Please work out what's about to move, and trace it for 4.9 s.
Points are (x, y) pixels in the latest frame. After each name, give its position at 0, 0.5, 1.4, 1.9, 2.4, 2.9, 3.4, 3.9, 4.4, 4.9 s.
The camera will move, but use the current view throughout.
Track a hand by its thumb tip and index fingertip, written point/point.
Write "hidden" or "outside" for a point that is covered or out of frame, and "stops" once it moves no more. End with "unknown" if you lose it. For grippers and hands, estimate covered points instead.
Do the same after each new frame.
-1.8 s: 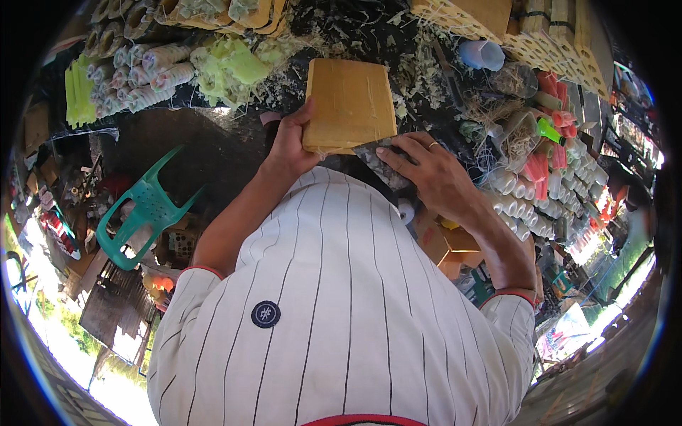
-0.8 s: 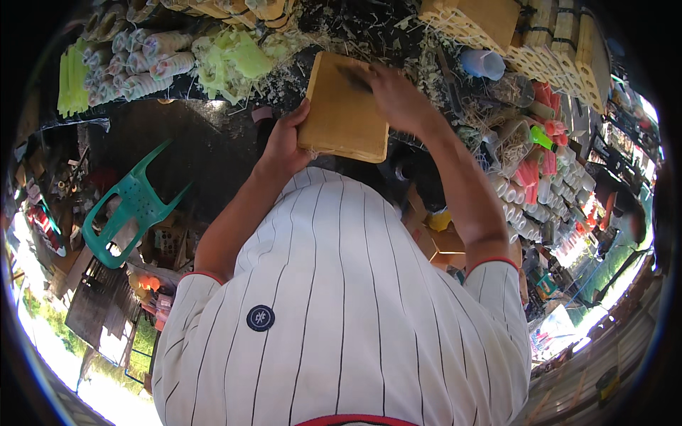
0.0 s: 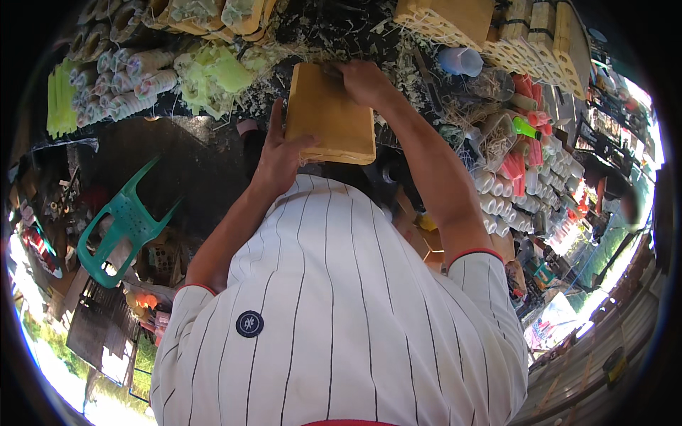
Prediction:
tan grooved candle mold half: (330, 115) (331, 109) (345, 94) (313, 87) (316, 97) (311, 95) (295, 98) (299, 95) (275, 114) (293, 128)
tan grooved candle mold half: (329, 116) (330, 111) (345, 99) (311, 88) (315, 98) (310, 97) (294, 99) (297, 95) (276, 119) (294, 132)
flat metal scraper: (332, 70) (395, 105) (383, 81) (349, 73) (344, 130) (321, 103) (329, 72) (302, 106) (392, 155) (373, 135)
left hand: (312, 144)/(296, 109) (318, 163)/(304, 105) (312, 111)/(337, 79) (310, 104)/(298, 77) (305, 107)/(291, 92) (300, 96)/(284, 91) (302, 121)/(271, 97) (288, 119)/(268, 95) (234, 135)/(247, 121) (246, 141)/(261, 130)
right hand: (346, 92)/(334, 72) (405, 133)/(385, 96) (372, 100)/(363, 91) (339, 109)/(350, 66) (350, 151)/(348, 110) (329, 126)/(335, 103) (330, 96)/(329, 90) (317, 123)/(333, 98) (379, 173)/(383, 133) (378, 149)/(370, 113)

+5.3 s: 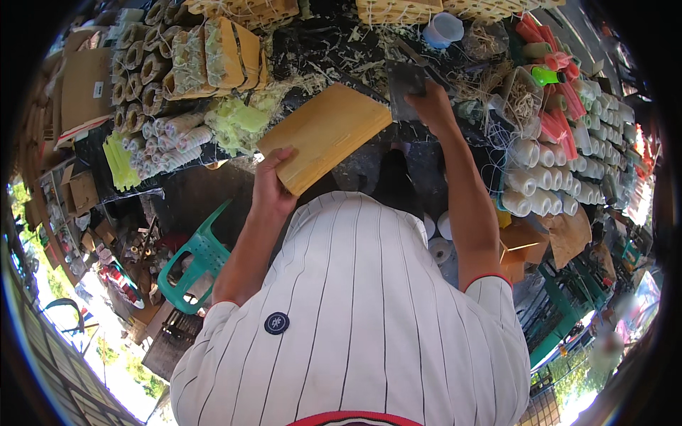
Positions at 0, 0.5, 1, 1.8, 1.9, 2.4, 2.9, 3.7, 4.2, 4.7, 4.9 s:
tan grooved candle mold half: (324, 136) (315, 101) (324, 104) (336, 103) (338, 100) (331, 109) (336, 108) (319, 88) (320, 97) (326, 93) (324, 93)
tan grooved candle mold half: (326, 140) (291, 97) (309, 104) (324, 107) (326, 105) (330, 114) (336, 116) (309, 97) (312, 105) stops
flat metal scraper: (405, 89) (406, 100) (406, 100) (406, 100) (406, 100) (406, 100) (406, 100) (406, 100) (407, 99) (417, 96) (402, 135)
left hand: (285, 148)/(296, 142) (318, 120)/(287, 113) (325, 111)/(305, 66) (343, 108)/(312, 64) (340, 105)/(301, 63) (307, 165)/(292, 94) (315, 135)/(290, 94) (309, 76)/(299, 62) (317, 83)/(302, 69) stops
right hand: (408, 98)/(414, 85) (306, 172)/(318, 99) (320, 141)/(331, 80) (331, 151)/(345, 99) (333, 141)/(348, 96) (363, 68)/(352, 74) (361, 93)/(344, 97) (315, 124)/(333, 86) (391, 113)/(424, 91) (408, 99)/(418, 96) (419, 132)/(419, 127)

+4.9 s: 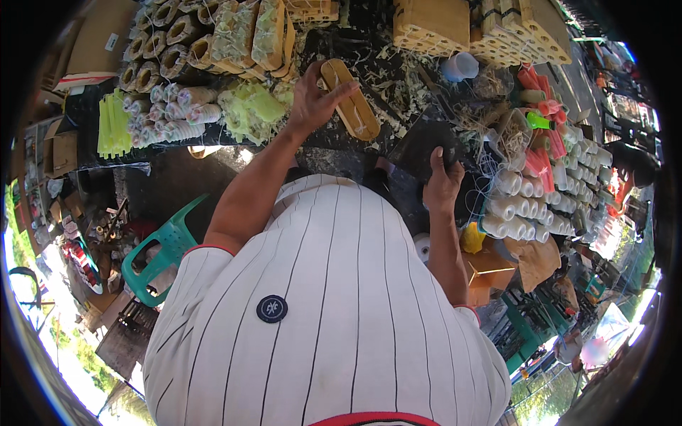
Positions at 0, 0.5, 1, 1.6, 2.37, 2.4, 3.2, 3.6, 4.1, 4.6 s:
tan grooved candle mold half: (356, 98) (361, 111) (362, 91) (360, 89) (376, 87) (376, 90) (372, 83) (370, 85) (381, 73) (377, 92)
tan grooved candle mold half: (345, 104) (352, 116) (342, 94) (343, 91) (357, 91) (357, 94) (355, 91) (352, 94) (334, 112) (276, 137)
flat metal scraper: (423, 148) (411, 156) (400, 147) (375, 99) (415, 135) (415, 137) (413, 138) (417, 121) hidden hidden
bunch of yellow-green candles: hidden hidden hidden hidden hidden hidden hidden hidden (376, 75) (376, 94)
left hand: (356, 87)/(337, 68) (351, 116)/(369, 79) (353, 80)/(327, 48) (351, 74)/(323, 40) (361, 78)/(335, 60) (361, 79)/(335, 61) (360, 80)/(333, 59) (360, 81)/(329, 58) (333, 122)/(308, 94) (240, 170)/(235, 130)
right hand: (432, 149)/(431, 145) (417, 156)/(426, 141) (386, 157)/(400, 136) (350, 128)/(365, 101) (420, 147)/(425, 135) (420, 147)/(424, 136) (416, 135)/(425, 130) (418, 104)/(433, 89) (408, 79)/(401, 72) (421, 66)/(404, 68)

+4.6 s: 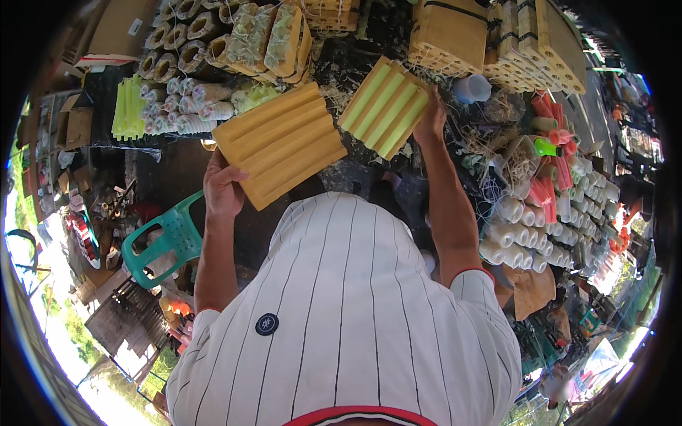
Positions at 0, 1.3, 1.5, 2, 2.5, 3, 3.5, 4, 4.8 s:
tan grooved candle mold half: (386, 108) (372, 119) stops
tan grooved candle mold half: (280, 144) (464, 46) stops
bunch of yellow-green candles: (386, 109) (372, 119) (374, 117) (374, 117) (382, 112) (344, 117) (348, 110) (349, 108) (127, 157)
left hand: (242, 171)/(242, 132) (339, 123)/(338, 113) (353, 110)/(351, 99) (374, 133)/(372, 109) (394, 134)/(376, 99) (342, 129)/(333, 116) (351, 120)/(338, 110) (349, 124)/(335, 108) (131, 149)/(121, 146)
right hand: (433, 84)/(416, 85) (499, 86)/(490, 75) (497, 78)/(485, 76) (395, 95)/(396, 90) (403, 83)/(402, 85) (372, 80)/(378, 82) (371, 79)/(367, 81) (381, 71)/(378, 73) (307, 170)/(312, 168)

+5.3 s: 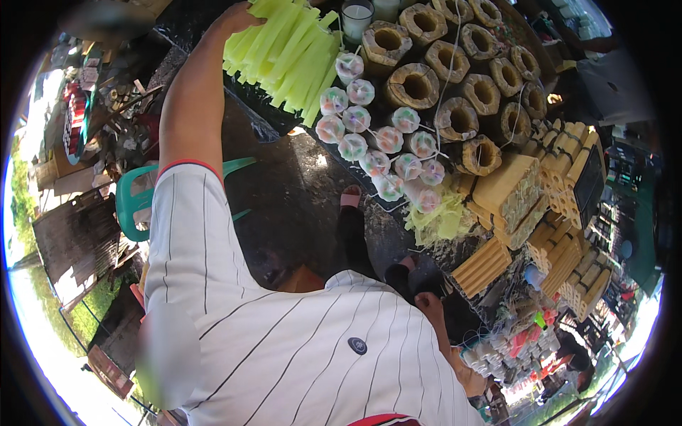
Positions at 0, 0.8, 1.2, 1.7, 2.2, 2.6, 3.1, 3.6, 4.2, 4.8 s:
tan grooved candle mold half: (482, 267) (482, 267) (481, 255) (519, 270) (514, 277) (513, 277) (507, 269) (539, 250) (530, 262) (486, 264)
small thin wooden stick: (454, 265) (481, 277) hidden hidden hidden hidden hidden hidden hidden hidden
left hand: (248, 23)/(238, 5) (424, 253)/(426, 239) (470, 256)/(464, 241) (496, 268)/(510, 252) (497, 272)/(511, 254) (499, 272)/(513, 255) (494, 258)/(505, 244) (511, 250)/(531, 234) (504, 262)/(522, 242) (472, 255)/(477, 243)
right hand: (417, 296)/(420, 294) (477, 273)/(485, 275) (487, 262)/(481, 266) (525, 263)/(552, 257) (527, 259)/(537, 246) (528, 259)/(531, 248) (525, 251)/(523, 246) (472, 265)/(488, 250) (516, 273)/(536, 269) (494, 264)/(489, 260)

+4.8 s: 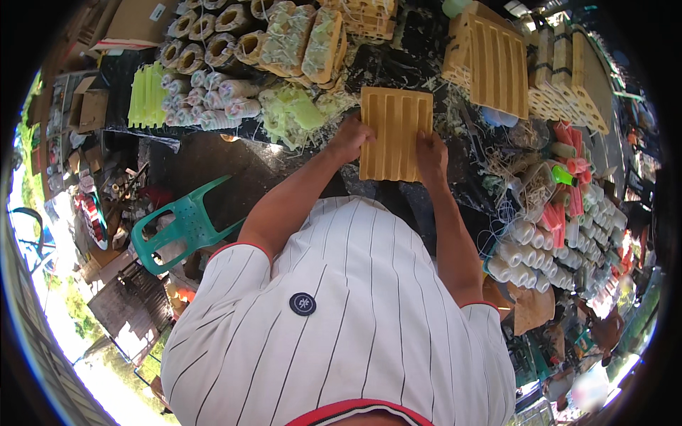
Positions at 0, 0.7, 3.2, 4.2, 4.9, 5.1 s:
white wick string: hidden (217, 73) (416, 86) (375, 179) (393, 185) (396, 183)
left hand: (372, 134)/(378, 121) (208, 40)/(210, 41) unknown
right hand: (421, 134)/(421, 135) (415, 133)/(429, 132) (446, 88)/(424, 109) (391, 193)/(387, 196) (402, 190)/(400, 185) (407, 185)/(407, 183)

